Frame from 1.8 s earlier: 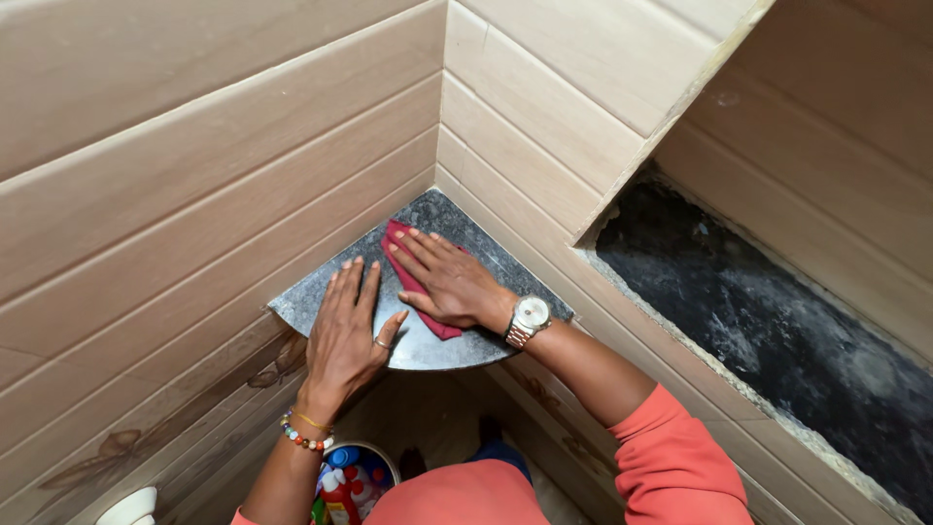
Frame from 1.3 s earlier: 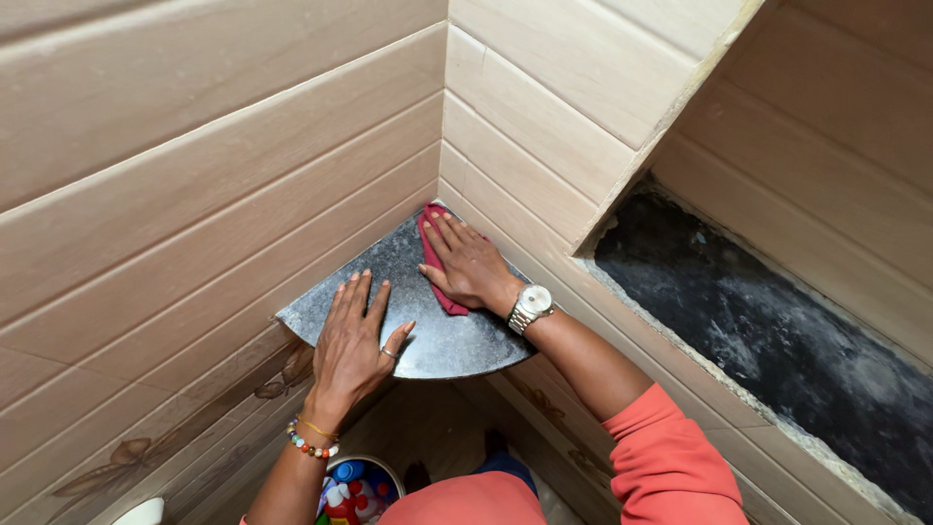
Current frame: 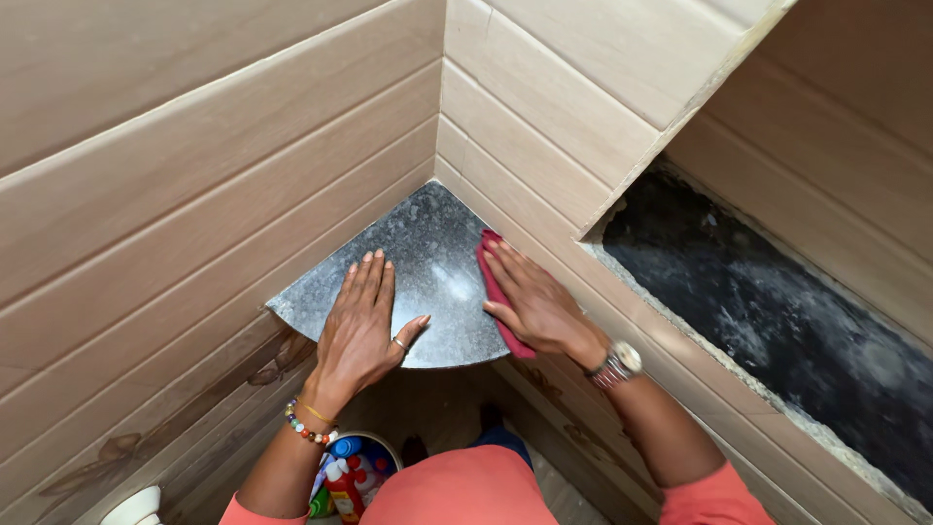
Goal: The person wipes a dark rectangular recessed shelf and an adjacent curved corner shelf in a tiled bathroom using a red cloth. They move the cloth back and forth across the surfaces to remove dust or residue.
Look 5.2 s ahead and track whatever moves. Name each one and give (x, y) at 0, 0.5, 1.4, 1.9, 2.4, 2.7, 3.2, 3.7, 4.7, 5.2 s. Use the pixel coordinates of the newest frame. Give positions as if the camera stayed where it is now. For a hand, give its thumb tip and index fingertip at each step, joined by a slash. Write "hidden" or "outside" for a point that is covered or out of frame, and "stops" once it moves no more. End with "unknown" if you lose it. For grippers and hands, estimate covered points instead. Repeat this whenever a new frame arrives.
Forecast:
red cloth: (499, 292) (498, 319) (539, 304) (447, 285) (389, 291) (338, 302) (441, 336) (534, 312) (400, 300) (418, 275)
left hand: (428, 318)/(385, 260) (421, 312)/(389, 262) (367, 326)/(353, 291) (366, 334)/(354, 298) (330, 368)/(306, 329) (309, 357)/(280, 315) (354, 338)/(341, 303) (381, 323)/(370, 292) (392, 330)/(352, 271) (497, 316)/(466, 268)
right hand: (485, 304)/(489, 249) (499, 340)/(495, 304) (523, 344)/(535, 281) (422, 314)/(436, 241) (363, 317)/(363, 251) (335, 342)/(293, 306) (444, 362)/(414, 345) (522, 360)/(530, 297) (372, 318)/(369, 261) (518, 285)/(508, 264)

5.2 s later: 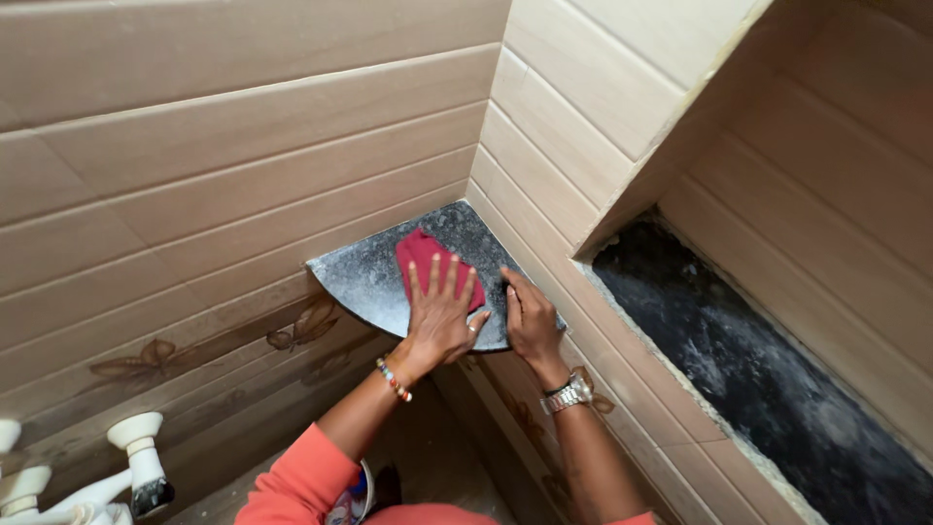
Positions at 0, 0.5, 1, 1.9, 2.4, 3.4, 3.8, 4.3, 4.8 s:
red cloth: (430, 267) (459, 237) (376, 262) (477, 322) (379, 295) (460, 218) (499, 279) (496, 303) (434, 238)
left hand: (489, 314)/(471, 271) (478, 264)/(479, 237) (393, 283)/(387, 248) (493, 357)/(507, 332) (394, 337)/(398, 304) (478, 242)/(468, 209) (521, 319)/(520, 277) (419, 312)/(409, 273) (403, 315)/(400, 284)
right hand: (511, 287)/(506, 269) (517, 283)/(517, 266) (523, 277)/(519, 264) (542, 277)/(529, 270) (543, 280)/(529, 275) (555, 289)/(539, 277) (558, 296)/(543, 277) (474, 326)/(493, 290) (409, 262)/(420, 221)

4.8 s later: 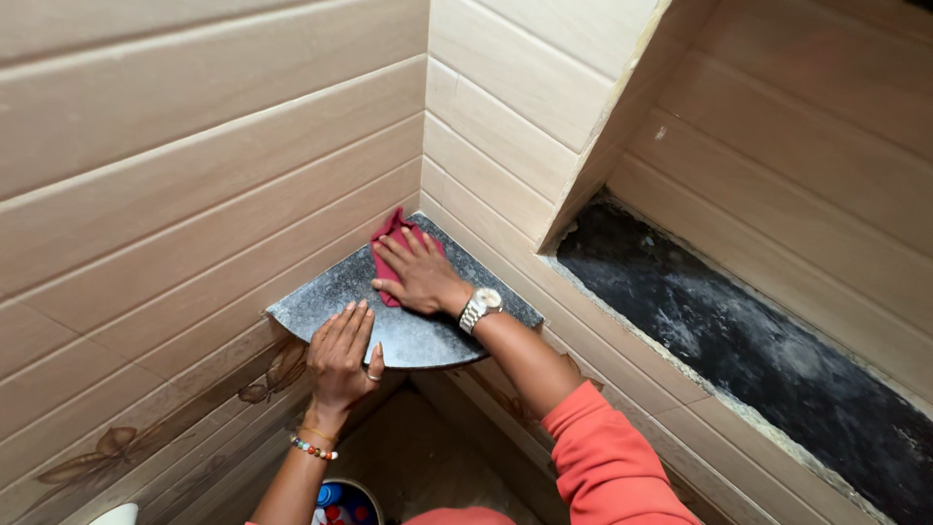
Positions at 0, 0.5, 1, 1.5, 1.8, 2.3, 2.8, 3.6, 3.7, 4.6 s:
red cloth: (397, 255) (441, 263) (473, 292) (461, 308) (402, 316) (403, 324) (434, 334) (391, 329) (386, 329) (431, 332)
right hand: (375, 285)/(379, 241) (427, 287)/(436, 247) (464, 319)/(463, 278) (443, 351)/(439, 310) (390, 376)/(381, 321) (417, 367)/(382, 346) (441, 392)/(420, 352) (408, 357)/(378, 336) (405, 357)/(376, 334) (453, 348)/(430, 332)

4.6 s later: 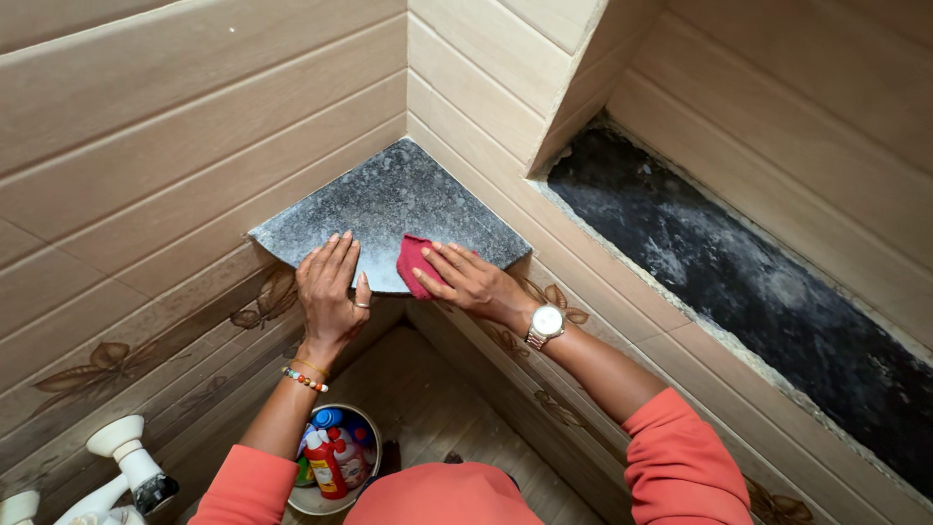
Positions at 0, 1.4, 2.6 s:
right hand: (441, 282)/(416, 264) (402, 287)/(384, 263) (406, 283)/(388, 261)

